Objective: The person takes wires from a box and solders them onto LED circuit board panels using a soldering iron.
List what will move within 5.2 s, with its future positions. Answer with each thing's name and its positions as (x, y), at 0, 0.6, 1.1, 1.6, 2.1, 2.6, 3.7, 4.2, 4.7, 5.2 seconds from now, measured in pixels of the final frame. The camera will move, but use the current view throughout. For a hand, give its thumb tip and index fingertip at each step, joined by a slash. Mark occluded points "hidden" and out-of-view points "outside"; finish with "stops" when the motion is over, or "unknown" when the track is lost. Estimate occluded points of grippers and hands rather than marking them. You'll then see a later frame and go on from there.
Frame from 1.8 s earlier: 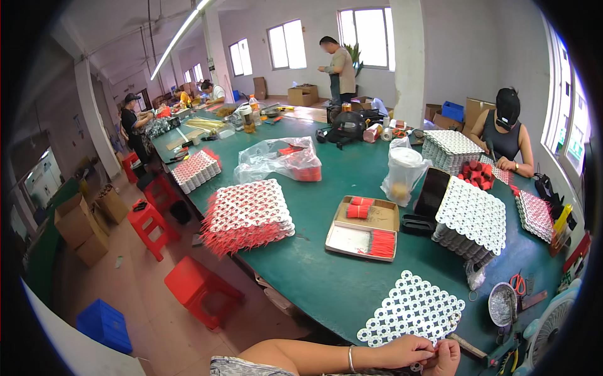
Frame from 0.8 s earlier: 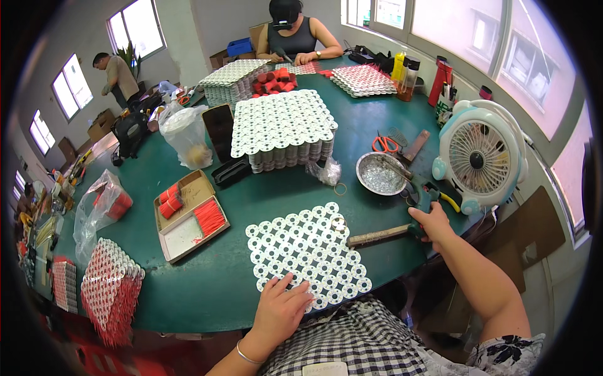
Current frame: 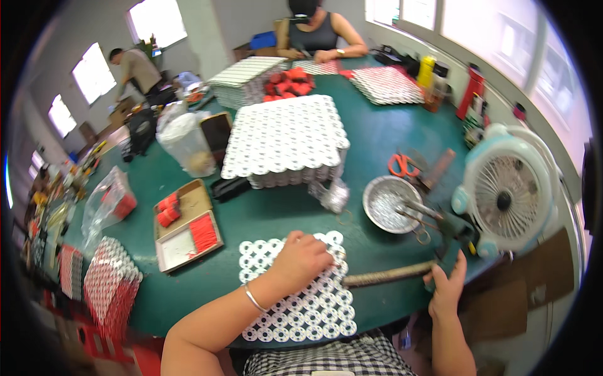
green soldering gun: (454, 228) (461, 235) (447, 249) (448, 254) (447, 248) (446, 249) (445, 249) (467, 254) (283, 288) (367, 243)
white LED circuit board panel: (296, 288) (304, 283) (302, 296) (311, 298) stops
small bunch of red wires: hidden hidden hidden hidden hidden (213, 230) (207, 224) (235, 275) (307, 330) (257, 269)
yellow rubber band: (336, 254) (367, 235) stops
left hand: (329, 266)/(327, 264) (333, 263)/(328, 261) (332, 289)/(330, 285) (291, 276)/(296, 273) (213, 237)/(211, 234) (215, 232)/(213, 227) (206, 224)/(205, 220) (231, 277)/(236, 270) (307, 327)/(314, 327) (256, 275)/(263, 272)
right hand: (435, 267)/(453, 246) (444, 268)/(459, 248) (424, 279)/(436, 260) (427, 283)/(444, 263) (425, 282)/(443, 260) (426, 282)/(443, 261) (426, 281)/(442, 262) (436, 288)/(460, 270) (295, 312)/(290, 264) (367, 289)/(363, 264)

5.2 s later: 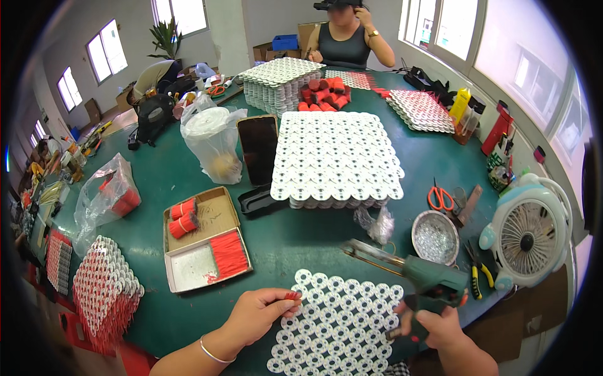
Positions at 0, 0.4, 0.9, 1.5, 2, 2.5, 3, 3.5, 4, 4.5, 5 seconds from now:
green soldering gun: (432, 278) (432, 280) (388, 298) (379, 298) (401, 298) (390, 306) (381, 307) (420, 296) (380, 308) (377, 309) (422, 286)
small bunch of red wires: (292, 296) (302, 272) (305, 277) (305, 274) (304, 273) (308, 280) (308, 280) stops
left hand: (292, 303)/(298, 300) (289, 279)/(294, 273) (296, 281)/(298, 281) (295, 279)/(299, 276) (296, 278)/(297, 277) (299, 286)/(303, 284) (295, 287)/(302, 283) (301, 282)/(301, 282) (299, 280)/(302, 278) stops
right hand: (414, 319)/(408, 294) (417, 312)/(408, 284) (379, 323)/(379, 317) (372, 320)/(373, 306) (380, 319)/(382, 313) (379, 326)/(382, 314) (373, 328)/(375, 314) (398, 319)/(392, 306) (372, 328)/(374, 315) (369, 329)/(371, 313) (406, 316)/(408, 290)

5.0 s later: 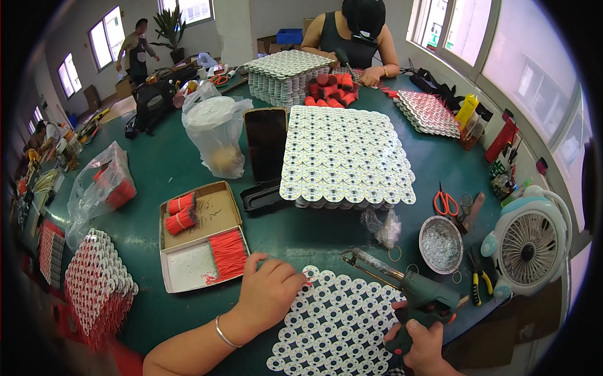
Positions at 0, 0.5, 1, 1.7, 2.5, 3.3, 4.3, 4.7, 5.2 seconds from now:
green soldering gun: (427, 294) (388, 324) (382, 323) (404, 319) (383, 330) (391, 337) (400, 338) (388, 342) (381, 343)
small bunch of red wires: (307, 283) (303, 295) (304, 291) (304, 290) (308, 296) (298, 305) (298, 304) (302, 311) (303, 312)
left hand: (298, 283)/(302, 281) (293, 300)/(295, 298) (293, 296)/(297, 293) (295, 293)/(298, 291) (298, 300)/(301, 298) (287, 310)/(292, 307) (287, 309)/(292, 307) (292, 315)/(297, 313) (291, 317)/(297, 314)
right hand: (410, 323)/(412, 297) (375, 345)/(377, 332) (371, 344)/(374, 326) (388, 337)/(384, 337) (372, 350)/(375, 334) (380, 352)/(379, 346) (381, 354)/(380, 340) (376, 359)/(378, 349) (371, 361)/(373, 348)

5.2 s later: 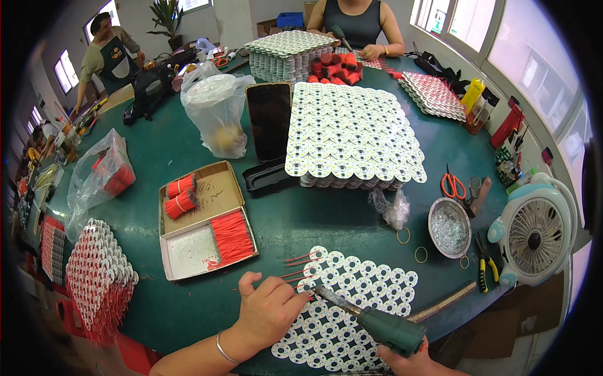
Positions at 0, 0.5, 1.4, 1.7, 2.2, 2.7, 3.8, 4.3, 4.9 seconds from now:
green soldering gun: (390, 329) (411, 328) (388, 334) (384, 334) (405, 331) (394, 341) (406, 340) (392, 347) (382, 350)
small bunch of red wires: (310, 296) (309, 296) (298, 306) (297, 304) (299, 305) (303, 312) (295, 317) stops
left hand: (298, 301)/(303, 299) (297, 301)/(303, 299) (290, 309)/(291, 310) (287, 309)/(292, 308) (289, 308)/(292, 307) (293, 315)/(297, 314) (282, 321)/(287, 319) stops
right hand: (380, 348)/(381, 335) (388, 345)/(388, 342) (377, 352)/(380, 341) (373, 353)/(377, 340) (384, 350)/(386, 342) (381, 357)/(384, 348) (389, 358)/(387, 344) (378, 364)/(378, 356) (370, 366)/(375, 351)

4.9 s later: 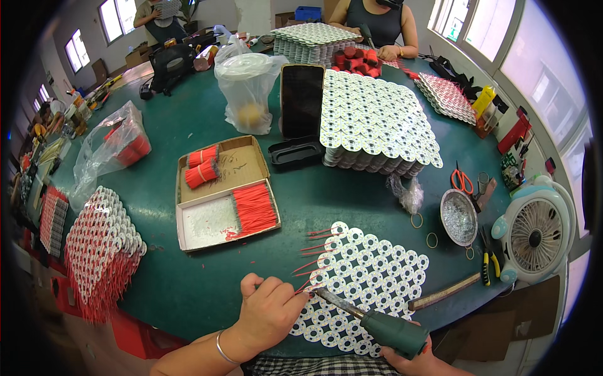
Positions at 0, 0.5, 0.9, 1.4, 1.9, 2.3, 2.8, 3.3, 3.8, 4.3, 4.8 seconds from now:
green soldering gun: (393, 332) (410, 335) (400, 340) (393, 339) (416, 297) (425, 295) (410, 347) (399, 352) (416, 349) (404, 359) (396, 361)
small bunch of red wires: (307, 295) (308, 294) (309, 301) (309, 298) (306, 302) (289, 333) (300, 329) (300, 327) (301, 327) (305, 335) (308, 333)
left hand: (299, 301)/(304, 300) (300, 301)/(304, 300) (300, 308)/(306, 305) (301, 305)/(306, 303) (296, 307)/(301, 305) (277, 338)/(281, 336) (289, 338)/(296, 333) (291, 335)/(297, 330) (290, 335)/(297, 330) (294, 343)/(301, 339) (297, 341)/(303, 339)
right hand: (380, 349)/(386, 333) (390, 347)/(395, 334) (385, 354)/(390, 338) (379, 355)/(385, 337) (406, 325)/(401, 295) (412, 324)/(404, 295) (394, 359)/(389, 348) (383, 368)/(389, 346) (393, 365)/(389, 354) (383, 371)/(389, 354) (378, 375)/(388, 351)

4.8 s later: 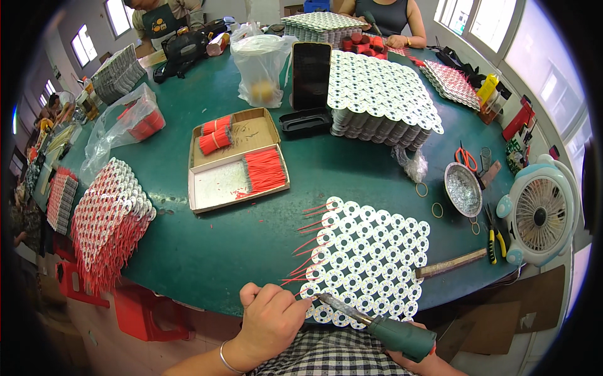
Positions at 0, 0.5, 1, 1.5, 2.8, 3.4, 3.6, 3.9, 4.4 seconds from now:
green soldering gun: (400, 337) (424, 328) (398, 339) (397, 339) (429, 279) (431, 277) (434, 276) (438, 277) (377, 327)
small bunch of red wires: (310, 300) (305, 302) (298, 305) (298, 305) hidden hidden hidden hidden hidden
small bunch of red wires: hidden hidden hidden hidden (263, 155) (258, 146) (229, 147) (230, 168) (337, 333)
left hand: (298, 309)/(304, 306) (294, 312)/(300, 309) (288, 317)/(293, 313) (288, 316)/(293, 313) (262, 161)/(260, 156) (255, 152)/(257, 146) (231, 150)/(234, 149) (238, 181)/(240, 182) (341, 338)/(350, 338)
right hand: (382, 353)/(392, 326) (398, 347)/(394, 326) (377, 352)/(384, 330) (384, 350)/(382, 339) (413, 300)/(405, 279) (416, 298)/(405, 279) (419, 299)/(410, 277) (428, 301)/(419, 279) (373, 356)/(356, 322)

